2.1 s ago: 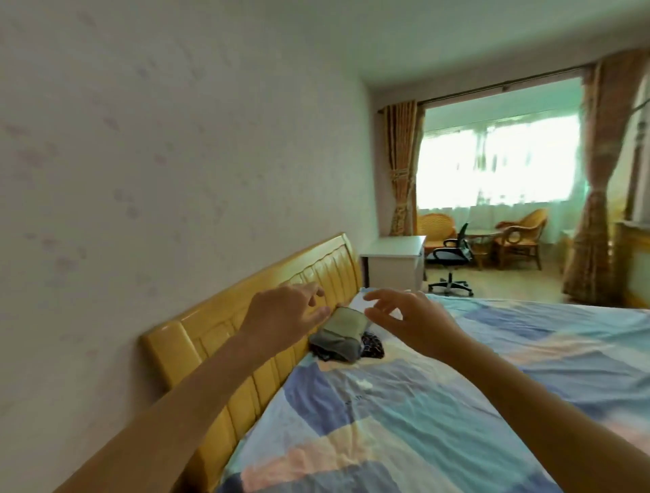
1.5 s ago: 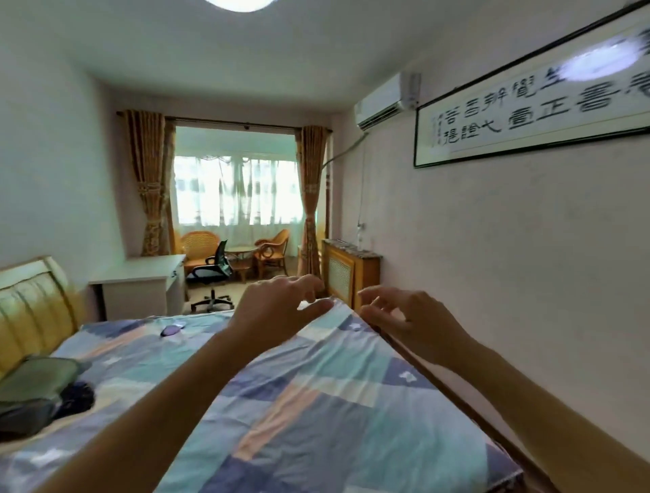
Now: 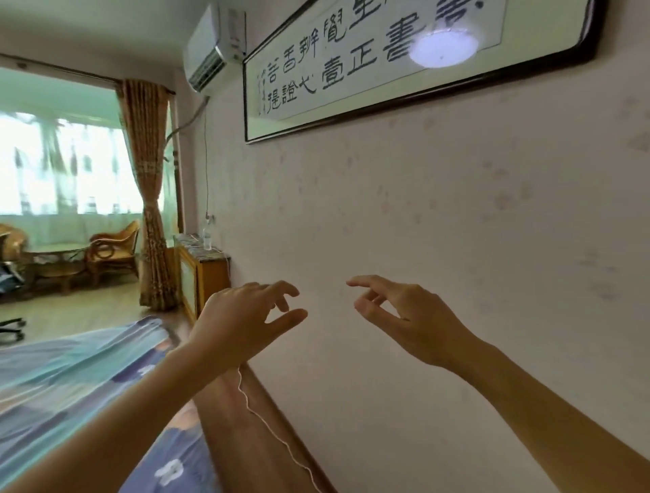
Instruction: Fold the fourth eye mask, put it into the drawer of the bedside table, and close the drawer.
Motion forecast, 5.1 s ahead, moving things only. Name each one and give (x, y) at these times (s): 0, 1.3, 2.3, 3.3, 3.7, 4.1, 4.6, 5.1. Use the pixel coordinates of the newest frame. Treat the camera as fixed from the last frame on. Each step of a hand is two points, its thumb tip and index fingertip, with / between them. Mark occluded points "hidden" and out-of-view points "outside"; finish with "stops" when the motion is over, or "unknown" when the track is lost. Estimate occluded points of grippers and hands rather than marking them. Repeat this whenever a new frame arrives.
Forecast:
left hand: (311, 310)/(305, 284) (194, 227)/(186, 224) (172, 213)/(168, 210) (98, 210)/(91, 208) (60, 215)/(51, 214) (17, 226)/(8, 228) outside outside
right hand: (357, 298)/(343, 283) (206, 222)/(201, 226) (184, 210)/(182, 211) (106, 205)/(103, 207) (65, 207)/(62, 209) (23, 223)/(21, 225) outside outside

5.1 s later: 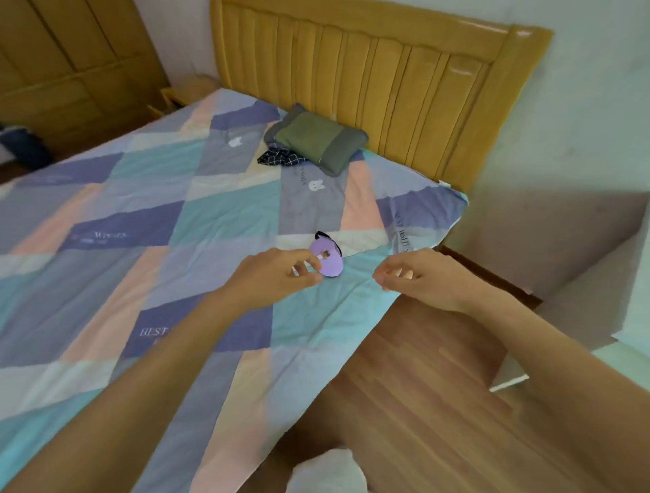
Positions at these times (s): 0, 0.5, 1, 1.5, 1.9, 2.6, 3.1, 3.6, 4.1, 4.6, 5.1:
purple eye mask with black strap: (327, 256) (327, 256) (327, 256) (326, 241) (313, 197) (267, 119) (251, 99) (257, 92) (286, 87) (301, 70) (284, 72)
left hand: (321, 274)/(320, 270) (319, 242)/(317, 243) (317, 252)/(305, 258) (319, 235)/(313, 234) (320, 186)/(314, 190) (269, 118)/(258, 124) (253, 100)/(241, 104) (257, 94)/(245, 96) (291, 85)/(280, 87) (309, 50)/(294, 58) (286, 57)/(267, 63)
right hand: (377, 274)/(374, 281) (356, 220)/(350, 219) (343, 246)/(333, 237) (333, 230)/(330, 231) (320, 185)/(321, 189) (306, 132)/(313, 137) (300, 76)/(286, 87) (305, 78)/(292, 63) (302, 82)/(290, 56) (298, 82)/(294, 67) (308, 64)/(304, 31)

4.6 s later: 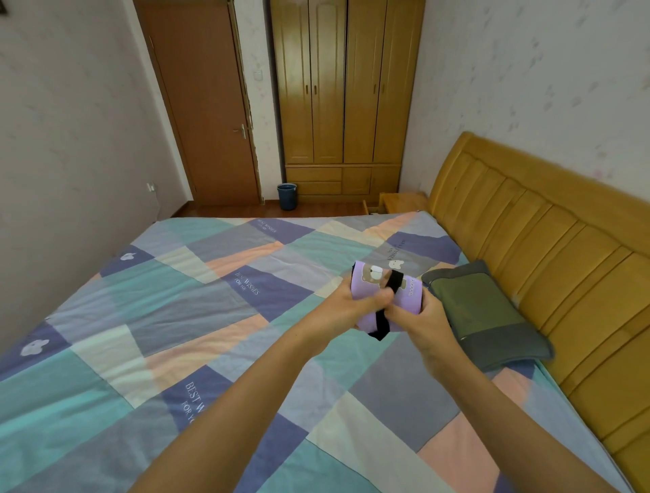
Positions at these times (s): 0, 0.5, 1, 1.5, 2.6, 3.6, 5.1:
purple eye mask with black strap: (386, 296) (366, 287) (358, 278) (309, 260) hidden hidden outside
left hand: (393, 289)/(389, 277) (369, 277)/(359, 267) (342, 261)/(352, 256) (250, 262)/(249, 257) unknown
right hand: (378, 305)/(384, 286) (388, 300)/(402, 263) (348, 302)/(346, 270) (312, 277)/(302, 252) unknown

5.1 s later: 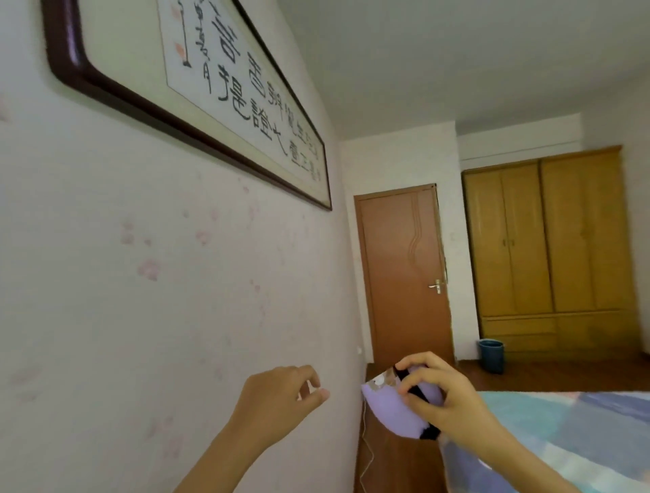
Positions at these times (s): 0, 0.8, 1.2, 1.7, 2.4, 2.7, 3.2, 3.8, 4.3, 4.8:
purple eye mask with black strap: (402, 403) (413, 289) (386, 279) (405, 269) (419, 256) (444, 256) (494, 260) (560, 265) (639, 280) outside
left hand: (332, 387)/(321, 383) (385, 288)/(385, 283) (370, 277)/(370, 272) (386, 269)/(387, 265) (405, 256)/(406, 254) (435, 257)/(437, 255) (482, 258)/(484, 257) (558, 265)/(561, 266) (627, 278)/(630, 279) outside
right hand: (405, 399)/(396, 393) (414, 286)/(410, 284) (387, 277)/(385, 276) (405, 268)/(403, 266) (419, 255)/(417, 254) (443, 255)/(441, 254) (492, 256)/(491, 256) (561, 264)/(560, 262) (645, 283)/(641, 278) outside

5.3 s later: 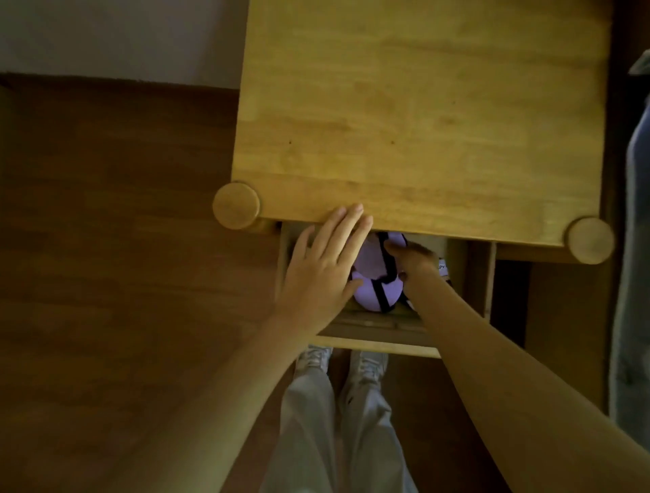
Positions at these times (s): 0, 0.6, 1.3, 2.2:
purple eye mask with black strap: (376, 254) (376, 239) hidden hidden
wooden bedside table drawer: (378, 327) (378, 327) (387, 280) (389, 239)
left hand: (363, 279)/(360, 216) (380, 303)/(359, 222) (348, 294)/(365, 222) (362, 221)/(363, 218)
right hand: (384, 241)/(386, 249) (377, 292)/(379, 264) (414, 297)/(425, 220) (419, 215)/(420, 206)

